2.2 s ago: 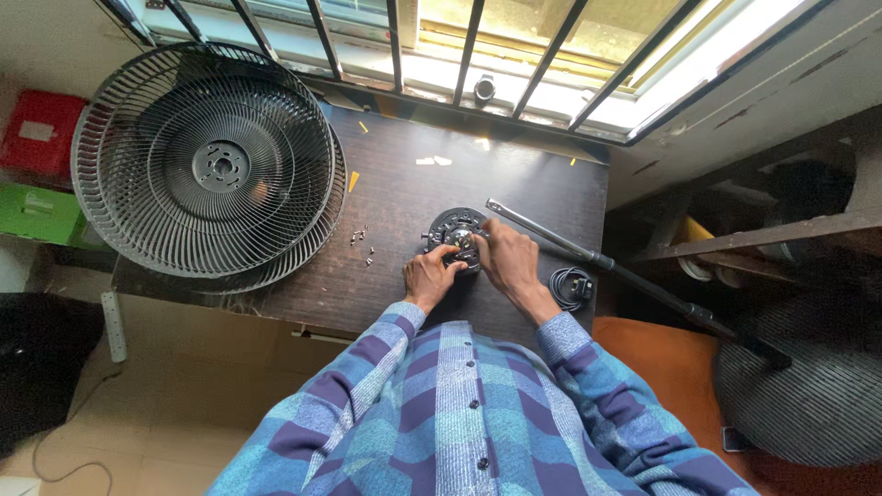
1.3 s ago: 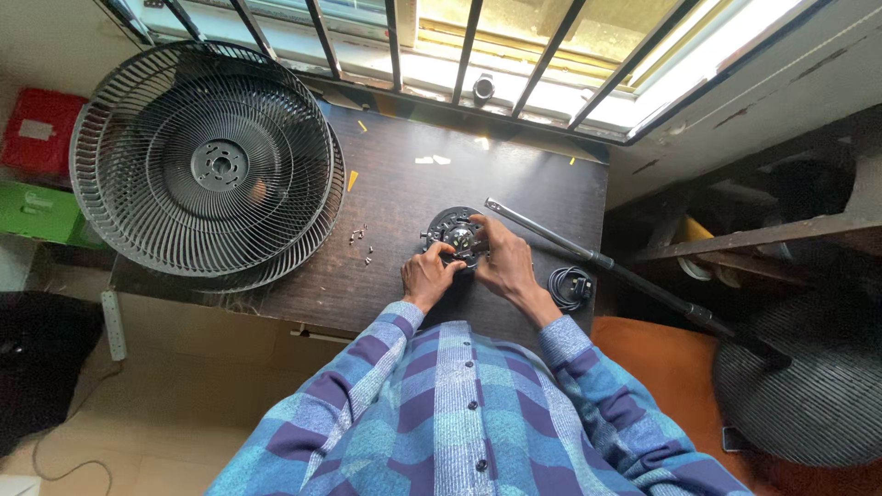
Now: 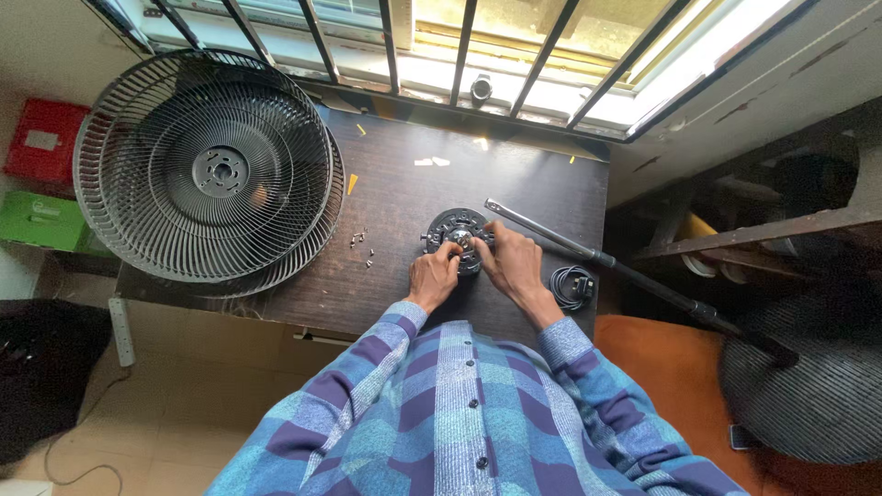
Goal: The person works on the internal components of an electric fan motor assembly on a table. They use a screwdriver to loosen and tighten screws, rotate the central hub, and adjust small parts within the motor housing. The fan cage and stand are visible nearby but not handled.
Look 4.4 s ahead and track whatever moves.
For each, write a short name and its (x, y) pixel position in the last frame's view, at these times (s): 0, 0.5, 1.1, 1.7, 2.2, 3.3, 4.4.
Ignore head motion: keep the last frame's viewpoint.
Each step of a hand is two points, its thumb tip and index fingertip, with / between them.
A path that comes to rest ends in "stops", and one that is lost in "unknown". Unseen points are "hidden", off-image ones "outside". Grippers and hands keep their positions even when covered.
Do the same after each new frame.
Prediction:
black-handled screwdriver: (481, 240) (484, 242) (516, 245) (534, 250) (534, 250) (523, 248) (485, 228)
left hand: (457, 256)/(457, 249) (457, 256)/(456, 249) (465, 251)/(464, 246) (461, 240)/(455, 239) (460, 239)/(457, 237) (459, 240)/(455, 236) (459, 246)/(458, 237)
right hand: (476, 243)/(488, 228) (471, 250)/(474, 243) (506, 244)/(508, 239) (526, 250)/(528, 245) (524, 251)/(527, 246) (512, 252)/(514, 246) (479, 231)/(482, 225)

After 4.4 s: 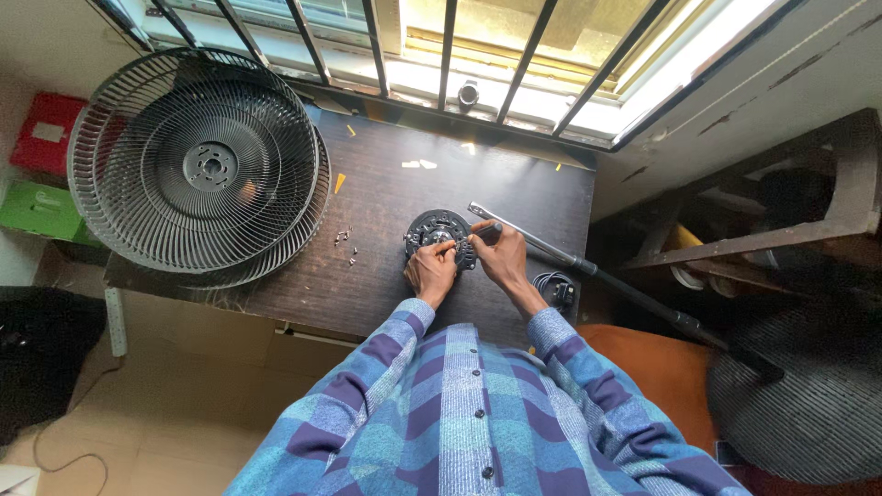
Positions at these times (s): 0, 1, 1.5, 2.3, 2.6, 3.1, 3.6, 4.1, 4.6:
left hand: (452, 250)/(451, 241) (452, 251)/(452, 242) (454, 254)/(451, 243) (460, 262)/(455, 247) (459, 267)/(447, 246) stops
right hand: (472, 236)/(475, 230) (471, 243)/(468, 232) (465, 237)/(469, 230) (466, 228)/(474, 219) (485, 219)/(494, 194) (496, 235)/(492, 204) (492, 237)/(487, 203) (478, 227)/(489, 209) (478, 223)/(492, 211)

